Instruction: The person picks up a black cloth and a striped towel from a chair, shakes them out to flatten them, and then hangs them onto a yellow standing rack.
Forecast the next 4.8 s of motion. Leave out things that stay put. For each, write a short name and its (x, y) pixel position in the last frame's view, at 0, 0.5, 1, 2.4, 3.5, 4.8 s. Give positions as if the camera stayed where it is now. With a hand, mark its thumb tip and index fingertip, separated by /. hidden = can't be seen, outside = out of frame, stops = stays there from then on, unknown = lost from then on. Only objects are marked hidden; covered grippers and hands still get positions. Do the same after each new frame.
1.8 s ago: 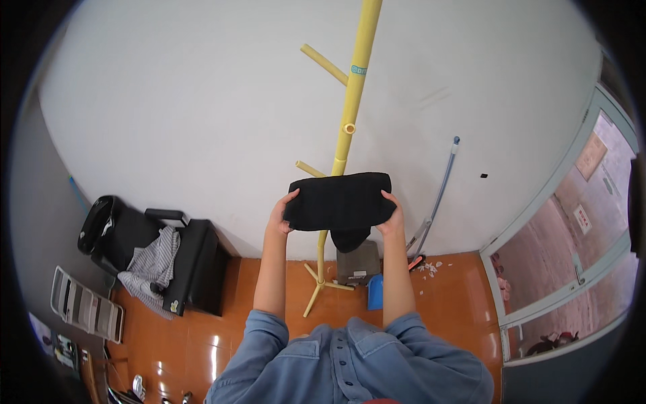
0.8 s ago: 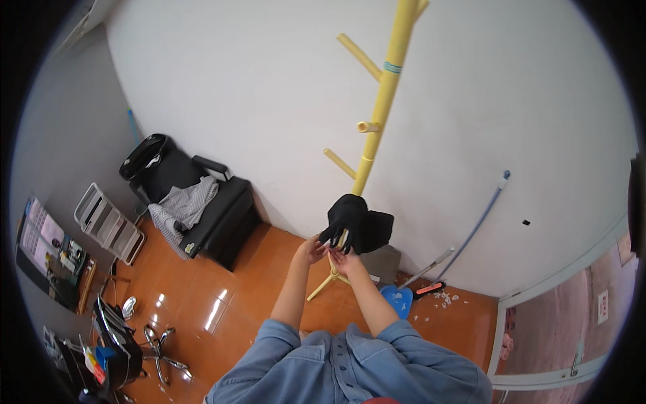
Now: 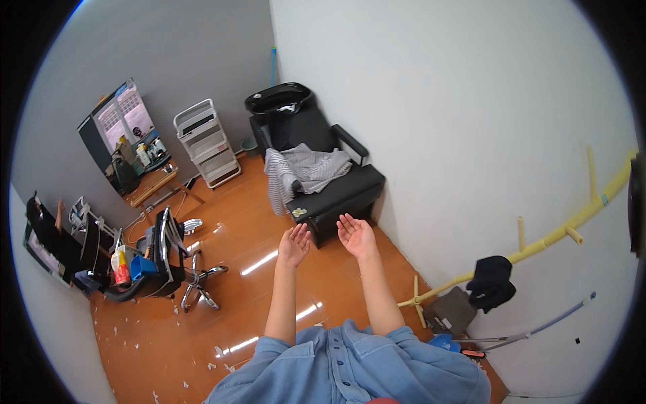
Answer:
gray and white striped cloth: (303, 172) (303, 172) (303, 172) (300, 166) (290, 171) (374, 263)
left hand: (291, 228)/(300, 224) (258, 209)/(265, 206) (258, 174)/(264, 172) (273, 181)/(271, 182) (294, 182)/(288, 167) (378, 197)/(378, 197)
right hand: (356, 220)/(347, 215) (325, 190)/(317, 189) (313, 155)/(307, 157) (328, 161)/(327, 160) (306, 153)/(312, 149) (441, 254)/(448, 244)

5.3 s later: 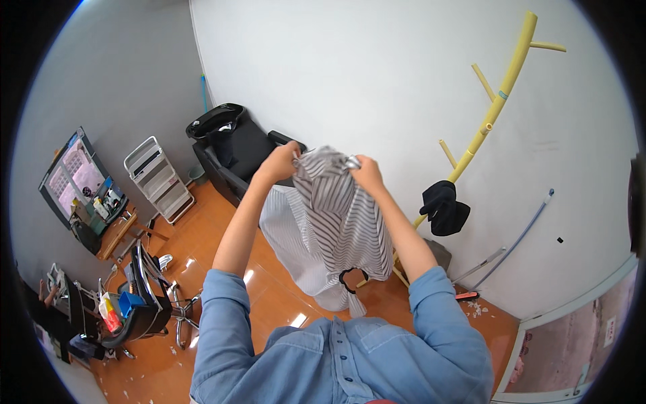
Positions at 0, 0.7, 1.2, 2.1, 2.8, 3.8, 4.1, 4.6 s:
gray and white striped cloth: (328, 224) (329, 193) (312, 218) (299, 221) (310, 243) (348, 243) (362, 244) (352, 244)
left hand: (296, 164)/(295, 157) (266, 191)/(264, 188) (278, 176)/(272, 163) (269, 149)/(264, 152) (308, 207)/(303, 210) (360, 201)/(359, 202) (357, 202)/(357, 199) (329, 201)/(328, 199)
right hand: (351, 169)/(351, 163) (362, 114)/(357, 110) (347, 143)/(345, 136) (392, 200)/(395, 192) (365, 199)/(356, 203) (378, 197)/(375, 199) (377, 194)/(372, 198) (346, 202)/(348, 199)

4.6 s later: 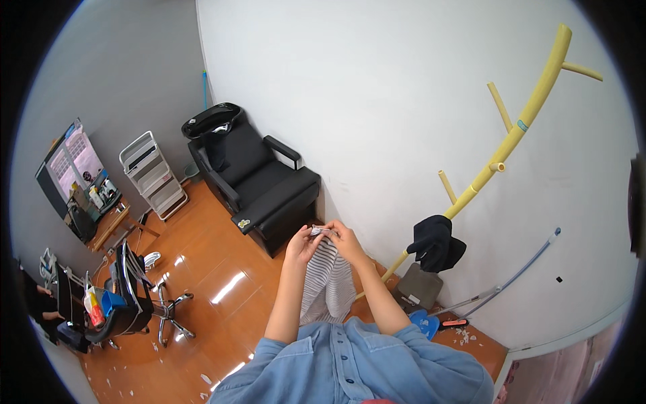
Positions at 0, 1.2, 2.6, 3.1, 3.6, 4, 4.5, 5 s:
gray and white striped cloth: (327, 277) (294, 228) (351, 271) (405, 327) (407, 347) (422, 349) (397, 344) (390, 344)
left hand: (307, 226)/(307, 224) (276, 165)/(270, 161) (248, 225)/(247, 222) (261, 270)/(252, 264) (267, 237)/(274, 241) (246, 126)/(259, 112) (259, 137)/(257, 144) (255, 138)/(252, 136)
right hand: (323, 233)/(326, 229) (328, 141)/(328, 140) (530, 190)/(529, 176) (561, 262)/(561, 257) (561, 316)/(562, 311) (593, 325)/(590, 329) (558, 338)/(560, 333) (555, 331)/(554, 355)

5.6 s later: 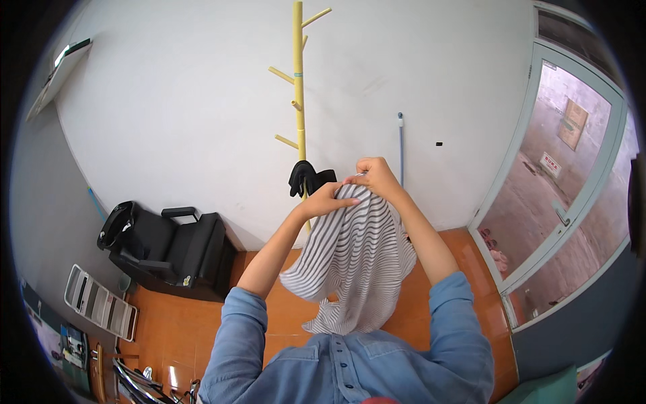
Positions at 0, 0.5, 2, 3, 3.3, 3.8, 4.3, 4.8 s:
gray and white striped cloth: (353, 252) (370, 264) (383, 222) (317, 206) (309, 235) (304, 248) (321, 250) (399, 244)
left hand: (354, 205)/(351, 197) (356, 206)/(354, 207) (246, 237)/(249, 232) (175, 144)/(178, 143) (190, 168)/(191, 168) (190, 182)/(193, 183) (217, 181)/(216, 184) (308, 137)/(306, 140)
right hand: (343, 183)/(366, 176) (379, 213)/(384, 205) (460, 130)/(461, 131) (458, 118)/(461, 130) (448, 159)/(451, 168) (442, 189)/(445, 187) (467, 195)/(468, 197) (539, 215)/(540, 218)

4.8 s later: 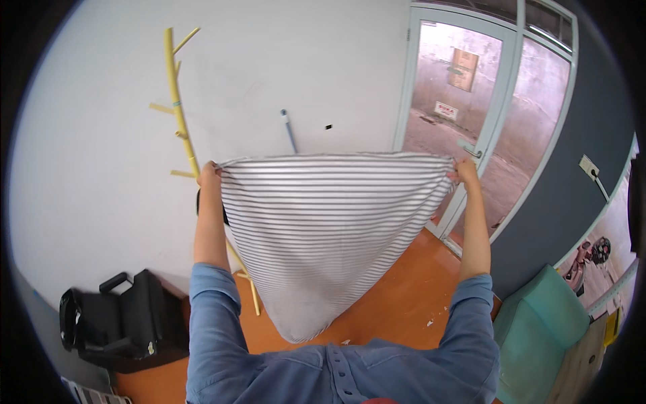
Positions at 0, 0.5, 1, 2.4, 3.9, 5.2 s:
gray and white striped cloth: (323, 232) (394, 183) (385, 229) (368, 237) (399, 227) (362, 207)
left hand: (209, 161)/(208, 165) (278, 84)/(274, 88) (274, 122)/(271, 126) (376, 188)/(373, 171) (340, 213)/(333, 206) (306, 127)/(299, 118)
right hand: (451, 161)/(453, 163) (541, 142)/(538, 146) (467, 271)/(462, 264) (377, 186)/(380, 182) (436, 160)/(440, 161) (428, 154)/(430, 153)

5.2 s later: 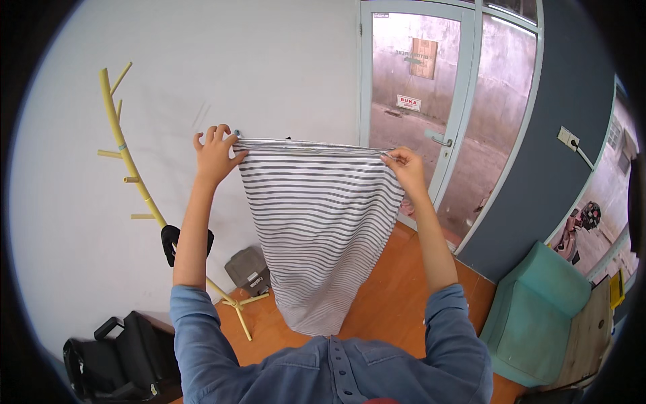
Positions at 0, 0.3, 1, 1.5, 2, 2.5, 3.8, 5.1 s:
gray and white striped cloth: (318, 230) (327, 227) (354, 257) (349, 257) (340, 259) (352, 256) (362, 232) (332, 192)
left hand: (244, 152)/(234, 143) (246, 159)/(238, 141) (351, 200)/(346, 192) (342, 198)/(339, 196) (337, 199)/(335, 197) (339, 233)/(338, 223) (299, 199)/(295, 181) (269, 85)/(239, 80)
right hand: (385, 158)/(388, 156) (391, 156)/(394, 155) (349, 195)/(351, 192) (360, 195)/(358, 189) (345, 203)/(349, 192) (356, 195)/(354, 191) (413, 160)/(415, 156) (398, 92)/(400, 91)

